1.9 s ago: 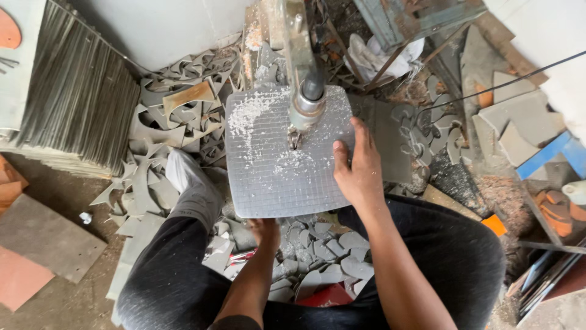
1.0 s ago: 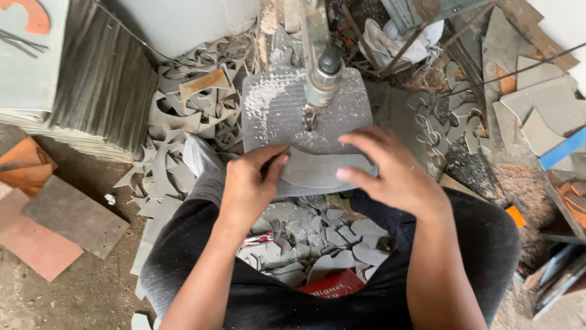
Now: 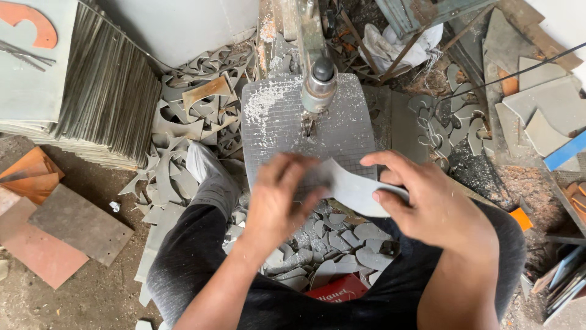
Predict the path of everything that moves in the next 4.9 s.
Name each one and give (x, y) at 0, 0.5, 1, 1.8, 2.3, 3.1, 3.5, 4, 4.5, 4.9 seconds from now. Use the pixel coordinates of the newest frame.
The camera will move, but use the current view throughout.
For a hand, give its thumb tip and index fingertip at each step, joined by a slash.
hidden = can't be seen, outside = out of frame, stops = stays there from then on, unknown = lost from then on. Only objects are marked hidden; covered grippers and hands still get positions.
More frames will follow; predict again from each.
curved grey sheet piece: (353, 188) (313, 167) (315, 155) (322, 144) (321, 142) stops
left hand: (326, 190)/(316, 161) (308, 176)/(301, 162) (291, 177)/(285, 145) (301, 166)/(295, 146) (302, 164)/(295, 146) (295, 160)/(292, 141) (294, 158)/(291, 139) (291, 155)/(290, 135) (286, 149)/(287, 132) (307, 164)/(285, 134)
right hand: (376, 196)/(365, 161) (345, 181)/(346, 140) (344, 166)/(339, 137) (332, 156)/(340, 126) (333, 156)/(339, 126) (327, 156)/(340, 127) (326, 157)/(340, 130) (336, 156)/(343, 135) (331, 160)/(343, 140) (326, 159)/(339, 146)

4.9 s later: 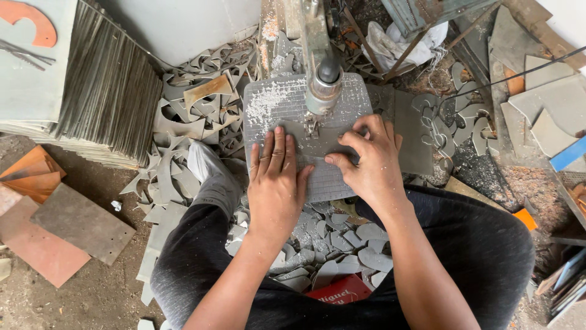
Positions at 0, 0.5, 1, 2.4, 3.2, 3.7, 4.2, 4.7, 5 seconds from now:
left hand: (308, 166)/(286, 136) (302, 158)/(288, 133) (299, 154)/(287, 130) (317, 160)/(292, 108) (318, 159)/(296, 126) (313, 160)/(299, 118) (310, 156)/(301, 115) (308, 161)/(298, 130) (306, 166)/(300, 143)
right hand: (327, 161)/(341, 147) (335, 161)/(341, 144) (334, 160)/(341, 146) (327, 173)/(334, 157) (321, 172)/(331, 155) (327, 177)/(333, 135) (320, 177)/(330, 141) (313, 177)/(329, 145) (313, 176)/(330, 143)

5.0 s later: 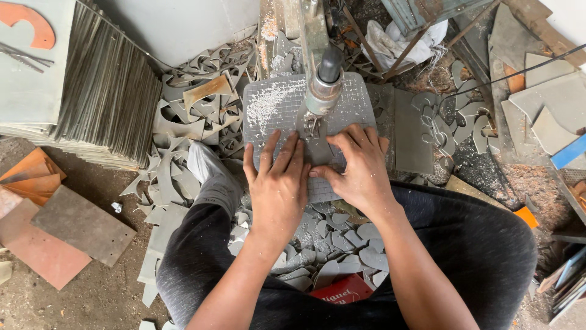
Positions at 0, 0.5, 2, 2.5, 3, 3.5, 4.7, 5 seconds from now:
curved grey sheet piece: (316, 146) (315, 147) (317, 140) (316, 138) (316, 135) (315, 131) (313, 117) (313, 115)
left hand: (305, 165)/(299, 143) (311, 167)/(297, 135) (315, 162)/(302, 126) (313, 159)/(302, 125) (310, 156)/(302, 123) (306, 152)/(301, 122) (302, 144)/(299, 116) (300, 142)/(298, 117)
right hand: (312, 176)/(329, 143) (316, 177)/(328, 143) (347, 149)/(332, 125) stops

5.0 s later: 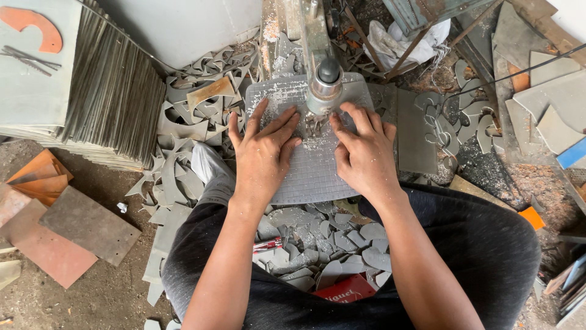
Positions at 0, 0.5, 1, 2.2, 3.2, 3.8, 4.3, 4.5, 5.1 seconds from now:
curved grey sheet piece: hidden hidden hidden hidden hidden (316, 169) (358, 184) (367, 232) (334, 170)
left hand: (299, 142)/(298, 117) (299, 140)/(297, 115) (300, 137)/(297, 113) (313, 242)/(313, 237) (354, 247)/(357, 240) (292, 161)/(288, 162) (335, 201)/(320, 168) (385, 242)/(364, 207) (297, 191)/(294, 195)
right hand: (345, 147)/(333, 125) (345, 146)/(334, 123) (345, 144)/(335, 121) (362, 136)/(372, 102) (359, 135)/(367, 105) (344, 170)/(341, 156) (376, 179)/(368, 157) (374, 194)/(362, 187) (353, 179)/(356, 145)

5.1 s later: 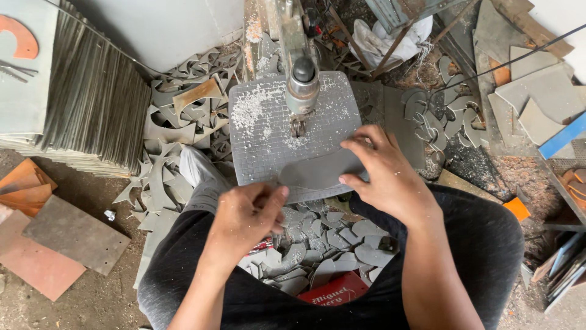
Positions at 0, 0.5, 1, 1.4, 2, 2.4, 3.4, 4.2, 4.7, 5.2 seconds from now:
curved grey sheet piece: (322, 171) (314, 154) (310, 148) (309, 147) stops
left hand: (286, 192)/(283, 197) (292, 176)/(290, 166) (290, 170)/(285, 161) (289, 168)/(285, 161) (287, 167)/(284, 162) (286, 165)/(282, 160) (280, 157)/(277, 148) (305, 179)/(278, 148) (303, 171)/(277, 140) (304, 161)/(276, 132)
right hand: (341, 179)/(344, 144) (328, 167)/(338, 132) (322, 162)/(331, 128) (321, 161)/(330, 128) (319, 161)/(330, 128) (318, 159)/(330, 127) (330, 157)/(334, 139) (323, 158)/(332, 141) (321, 160)/(333, 143) (317, 161)/(331, 146)

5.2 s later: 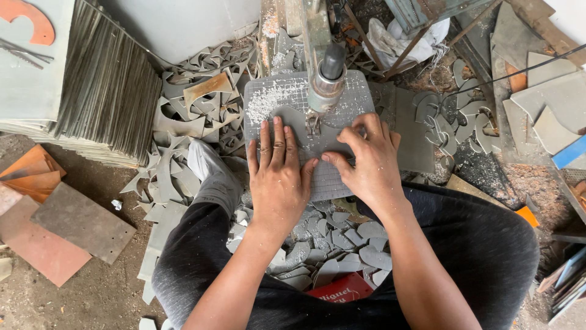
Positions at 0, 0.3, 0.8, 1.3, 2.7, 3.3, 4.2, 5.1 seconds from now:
left hand: (313, 159)/(286, 128) (319, 156)/(283, 120) (313, 154)/(287, 108) (312, 152)/(290, 107) (297, 141)/(299, 109) (305, 161)/(297, 129) (304, 155)/(300, 120) (311, 163)/(299, 135)
right hand: (326, 160)/(340, 144) (335, 168)/(338, 147) (328, 170)/(334, 150) (324, 169)/(333, 150) (313, 177)/(328, 141) (311, 173)/(328, 140) (321, 169)/(328, 142) (330, 151)/(329, 127)

